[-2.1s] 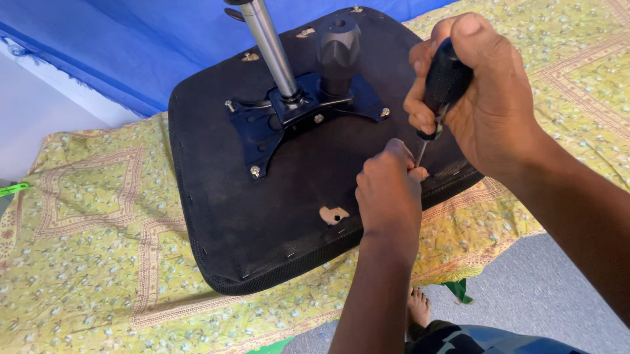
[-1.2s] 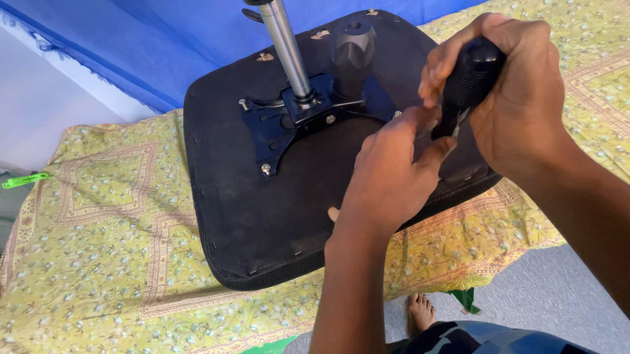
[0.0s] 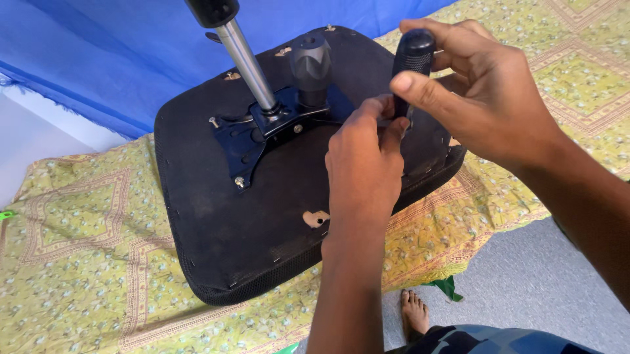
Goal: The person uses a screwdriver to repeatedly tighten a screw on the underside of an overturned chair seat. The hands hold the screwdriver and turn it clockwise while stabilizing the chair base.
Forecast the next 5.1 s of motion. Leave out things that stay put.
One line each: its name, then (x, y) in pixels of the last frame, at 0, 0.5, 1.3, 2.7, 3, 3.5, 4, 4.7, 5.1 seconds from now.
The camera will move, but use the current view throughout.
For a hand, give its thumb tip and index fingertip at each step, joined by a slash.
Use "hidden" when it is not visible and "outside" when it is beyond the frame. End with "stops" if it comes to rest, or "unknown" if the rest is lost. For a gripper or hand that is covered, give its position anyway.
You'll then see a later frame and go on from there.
black-handled screwdriver: (406, 90) (408, 95) (407, 60) (413, 64) (408, 65) (405, 71) (403, 75) (394, 79) (408, 85)
left hand: (403, 116)/(395, 104) (390, 57)/(381, 5) (406, 45)/(408, 23) (438, 59)/(414, 31) (425, 53)/(409, 22) (427, 69)/(396, 53) (426, 74)/(400, 49) (419, 68)/(402, 31) (445, 85)/(392, 97)
right hand: (403, 86)/(405, 28) (423, 80)/(413, 23) (416, 84)/(414, 31) (416, 108)/(420, 56) (421, 99)/(421, 43) (427, 109)/(423, 53) (419, 112)/(417, 51) (415, 108)/(414, 50) (413, 115)/(412, 61)

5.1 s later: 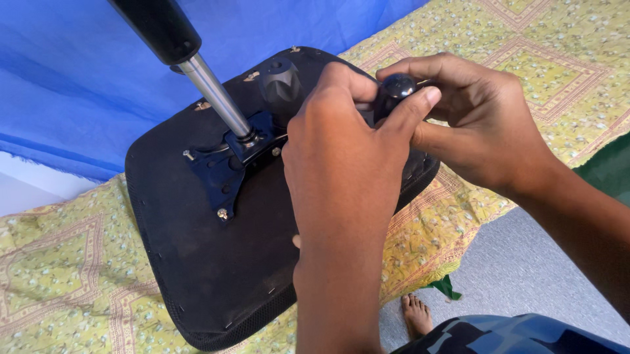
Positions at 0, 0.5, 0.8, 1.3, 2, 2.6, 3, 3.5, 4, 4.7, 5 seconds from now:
black-handled screwdriver: (390, 100) (392, 86) (392, 87) (398, 103) (403, 107) (405, 100) (409, 103) (407, 94) (405, 99) (405, 105) (405, 107)
small silver screw: hidden hidden hidden hidden hidden (391, 169) (395, 167) (393, 163) (388, 165) (381, 167) (378, 168)
left hand: (428, 99)/(376, 114) (409, 90)/(380, 66) (409, 88)/(376, 77) (408, 121)/(385, 87) (410, 139)/(400, 120) (425, 122)/(400, 110) (428, 127)/(400, 120) (420, 120)/(409, 110) (413, 125)/(411, 119) (403, 137)/(404, 125) (330, 90)/(344, 79)
right hand: (397, 129)/(390, 76) (399, 122)/(391, 58) (402, 110)/(398, 49) (395, 97)/(394, 50) (414, 79)/(412, 48) (422, 72)/(410, 37) (415, 78)/(411, 46) (425, 61)/(413, 31) (429, 66)/(412, 44) (424, 77)/(415, 43) (418, 78)/(427, 44)

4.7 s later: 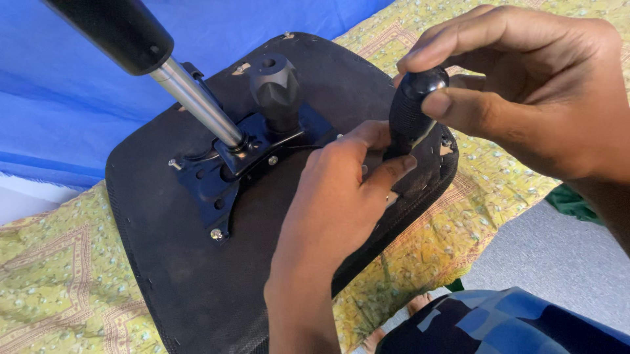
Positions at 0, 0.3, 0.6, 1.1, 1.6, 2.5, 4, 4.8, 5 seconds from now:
black-handled screwdriver: (408, 128) (409, 132) (405, 131) (408, 134) (406, 138) (427, 141) (411, 133) (420, 129) (421, 128)
small silver screw: (382, 201) (379, 203) (381, 204) (384, 210) (387, 213) (394, 211) hidden hidden hidden
left hand: (405, 162)/(405, 145) (320, 113)/(335, 98) (390, 142)/(406, 116) (396, 149)/(406, 110) (415, 165)/(401, 137) (431, 175)/(400, 153) (425, 165)/(407, 149) (429, 163)/(419, 138) (428, 165)/(416, 143)
right hand: (432, 99)/(421, 60) (424, 99)/(435, 59) (406, 103)/(432, 61) (436, 91)/(416, 65) (426, 105)/(408, 69) (437, 120)/(432, 74) (440, 109)/(418, 84) (438, 97)/(429, 72) (449, 97)/(429, 64)

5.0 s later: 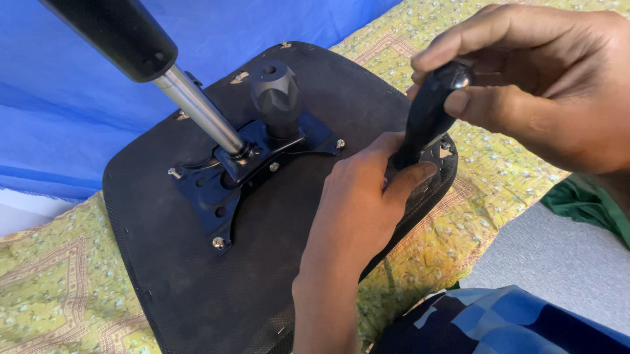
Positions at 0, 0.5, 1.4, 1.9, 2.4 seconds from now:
black-handled screwdriver: (423, 128) (412, 130) (406, 135) stops
left hand: (431, 165)/(417, 144) (427, 165)/(411, 148) (430, 168)/(408, 155) (416, 169)/(402, 150) (419, 166)/(401, 163)
right hand: (451, 97)/(431, 65) (435, 111)/(417, 64) (418, 128)/(404, 88) (430, 118)/(411, 76) (428, 111)/(404, 78)

